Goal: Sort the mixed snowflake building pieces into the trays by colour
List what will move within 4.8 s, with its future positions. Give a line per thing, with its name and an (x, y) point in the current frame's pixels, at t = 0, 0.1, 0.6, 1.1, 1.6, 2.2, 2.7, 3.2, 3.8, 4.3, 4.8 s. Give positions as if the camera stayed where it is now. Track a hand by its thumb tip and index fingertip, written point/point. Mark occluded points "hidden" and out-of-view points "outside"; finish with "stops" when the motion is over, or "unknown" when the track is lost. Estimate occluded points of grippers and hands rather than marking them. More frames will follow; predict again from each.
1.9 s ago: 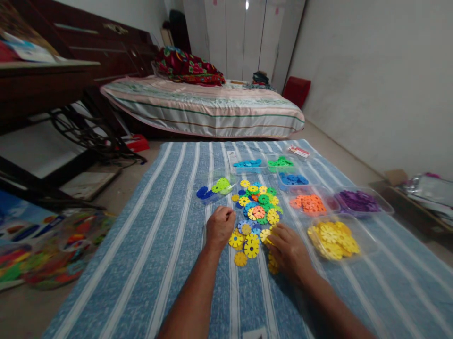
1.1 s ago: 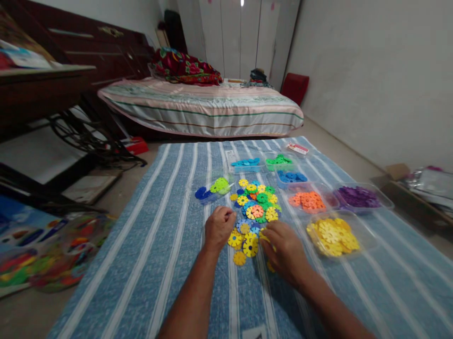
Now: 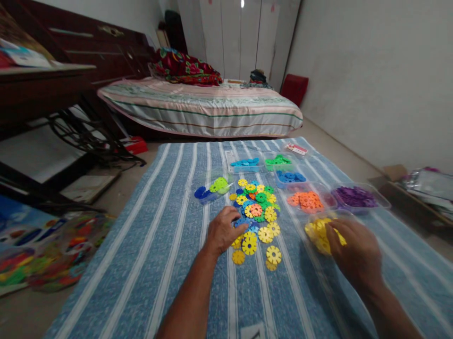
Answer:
yellow snowflake piece: (340, 237) (326, 241) hidden hidden hidden hidden hidden hidden hidden hidden hidden
light blue snowflake piece: hidden hidden hidden hidden hidden hidden hidden hidden hidden (241, 214) (263, 173)
left hand: (245, 225)/(241, 220) (245, 227)/(242, 221) (240, 218)/(239, 219) (237, 215)/(238, 219) (238, 215)/(239, 219) (238, 216)/(239, 218) (239, 216)/(240, 220) (241, 223)/(243, 222) (236, 221)/(241, 220) (236, 216)/(239, 218) (238, 220)/(240, 222)
right hand: (326, 228)/(327, 227) (314, 232)/(313, 232) (265, 234)/(262, 242) (243, 224)/(244, 223) (254, 201)/(255, 205) (242, 227)/(243, 220) (252, 211)/(254, 214) (258, 221)/(255, 222) (241, 226)/(239, 221) (244, 217)/(244, 219) (264, 175)/(263, 173)

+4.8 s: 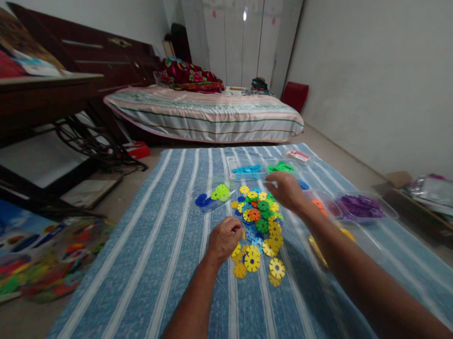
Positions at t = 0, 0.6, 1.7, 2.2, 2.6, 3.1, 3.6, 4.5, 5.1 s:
green snowflake piece: hidden hidden (263, 230) (247, 200) hidden hidden hidden hidden hidden
right hand: (267, 183)/(266, 181) (261, 251)/(255, 243) (259, 240)/(258, 242) (249, 194)/(247, 197) (251, 226)/(253, 220) (247, 216)/(250, 211) (250, 202)/(253, 209) (258, 248)/(252, 239) (273, 204)/(270, 207)

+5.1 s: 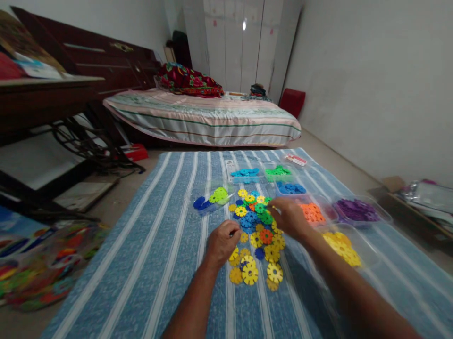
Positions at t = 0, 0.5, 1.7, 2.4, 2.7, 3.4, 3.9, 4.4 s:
blue snowflake piece: hidden hidden hidden hidden (248, 222) (280, 186) hidden hidden
right hand: (272, 207)/(269, 211) (249, 233)/(250, 230) (247, 230)/(249, 232) (264, 205)/(265, 205) (246, 229)/(248, 226) (280, 189)/(278, 187) (249, 230)/(251, 225) (254, 218)/(254, 224)

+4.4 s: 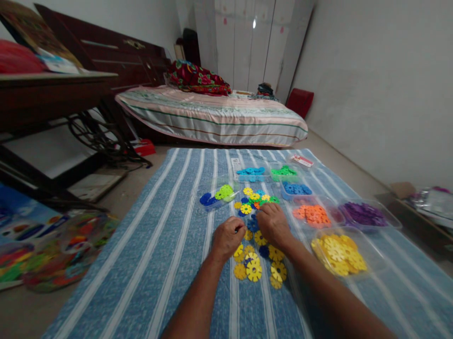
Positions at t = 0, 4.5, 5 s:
left hand: (243, 227)/(245, 232) (235, 247)/(240, 249) (241, 253)/(241, 247)

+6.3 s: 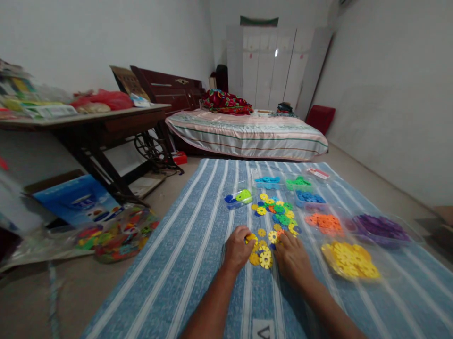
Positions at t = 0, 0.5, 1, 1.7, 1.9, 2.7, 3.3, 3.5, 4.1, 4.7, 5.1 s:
dark blue snowflake piece: (273, 247) (264, 224) (229, 198) (231, 198) (232, 201) hidden hidden hidden hidden hidden hidden
left hand: (251, 241)/(253, 237) (252, 228)/(252, 233) (253, 223)/(255, 225) stops
right hand: (278, 249)/(275, 248) (268, 223)/(266, 230) (231, 193)/(235, 197) (236, 197)/(232, 198) (238, 192)/(236, 194) (280, 198)/(279, 198) (301, 230)/(296, 230) (299, 227)/(294, 225) (295, 225)/(293, 227) (288, 230)/(285, 227) (285, 228)/(288, 229)

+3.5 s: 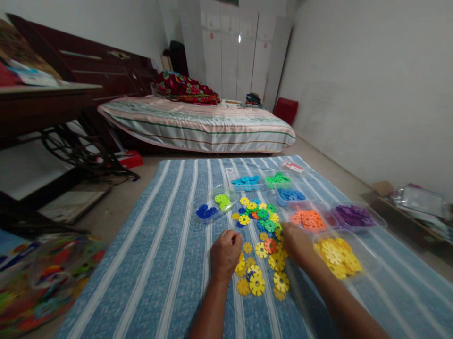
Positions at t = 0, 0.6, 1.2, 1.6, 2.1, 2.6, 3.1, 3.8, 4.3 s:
lime green snowflake piece: hidden hidden hidden (276, 238) (273, 221) (225, 198) (221, 202) hidden hidden
right hand: (289, 234)/(282, 231) (283, 232)/(280, 233) (277, 240)/(273, 235) (274, 239)/(277, 239) (274, 220)/(279, 228) (229, 194)/(230, 198) (230, 187)/(232, 190) (272, 216)/(266, 214) (275, 219)/(274, 219)

